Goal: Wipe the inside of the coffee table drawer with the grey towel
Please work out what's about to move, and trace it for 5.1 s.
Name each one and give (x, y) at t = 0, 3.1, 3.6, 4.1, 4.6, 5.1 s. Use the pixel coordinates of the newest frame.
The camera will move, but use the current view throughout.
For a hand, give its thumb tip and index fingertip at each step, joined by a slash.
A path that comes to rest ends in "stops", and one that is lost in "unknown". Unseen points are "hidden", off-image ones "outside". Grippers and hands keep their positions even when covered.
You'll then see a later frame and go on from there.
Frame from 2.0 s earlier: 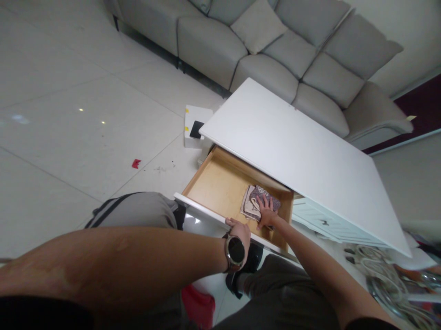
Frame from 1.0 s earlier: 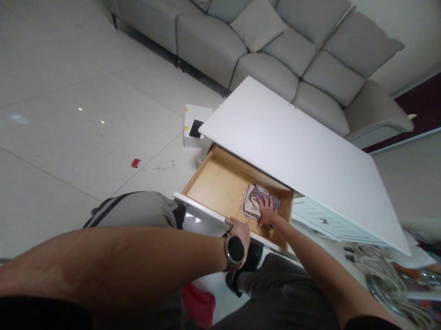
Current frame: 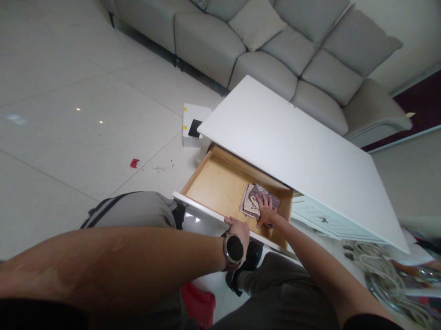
grey patterned towel: (258, 202) (223, 168) (200, 174) (213, 176) (225, 193) (216, 187)
right hand: (258, 229)/(255, 195) (223, 167)/(220, 158) (197, 172)/(192, 170) (218, 173)/(207, 164) (218, 207)/(213, 187) (206, 198)/(205, 179)

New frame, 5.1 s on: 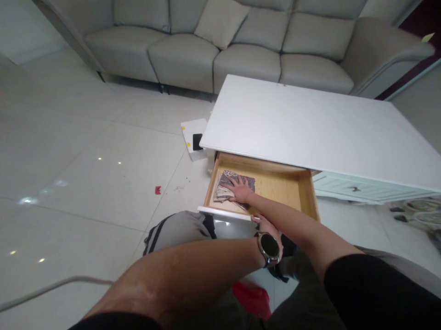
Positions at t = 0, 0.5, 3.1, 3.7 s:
grey patterned towel: (234, 189) (278, 183) (224, 166) (287, 183)
left hand: (273, 235)/(273, 225) (271, 226)/(273, 216) (279, 237)/(281, 225) (270, 226)/(274, 216)
right hand: (227, 201)/(221, 185) (280, 192)/(271, 179) (231, 172)/(221, 157) (287, 181)/(282, 183)

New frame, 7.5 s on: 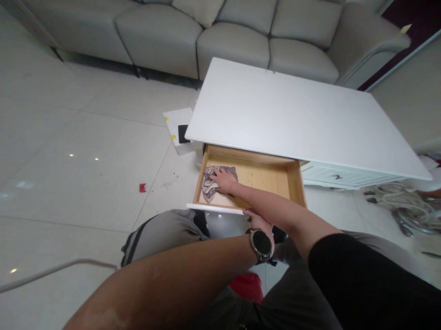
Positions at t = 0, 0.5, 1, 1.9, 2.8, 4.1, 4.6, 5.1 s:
grey patterned towel: (217, 182) (255, 172) (272, 192) (272, 192) (271, 192) hidden (271, 192) (271, 192)
right hand: (215, 188)/(211, 179) (253, 179)/(250, 167) (276, 202)/(267, 188) (273, 206)/(265, 187) (270, 206)/(265, 186) unknown

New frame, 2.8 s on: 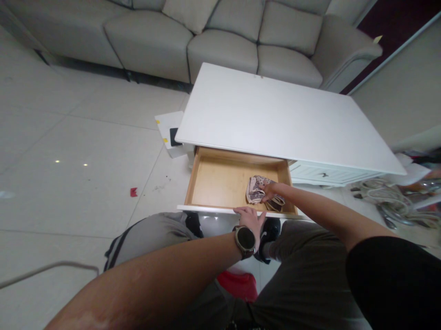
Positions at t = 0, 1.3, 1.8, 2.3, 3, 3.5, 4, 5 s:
grey patterned towel: (263, 192) hidden (262, 192) (262, 191) (233, 170) (231, 171) (266, 194) (208, 191)

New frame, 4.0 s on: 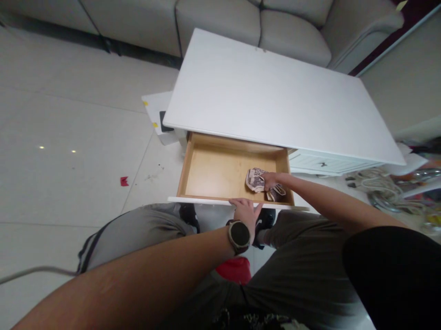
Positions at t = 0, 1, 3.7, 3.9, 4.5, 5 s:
grey patterned towel: (263, 183) (203, 181) (261, 173) (251, 176) (209, 163) (256, 164)
right hand: (266, 191)/(260, 184) (202, 188)/(195, 179) (268, 182)/(262, 170) (260, 189)/(252, 170) (206, 174)/(200, 158) (256, 170)/(253, 158)

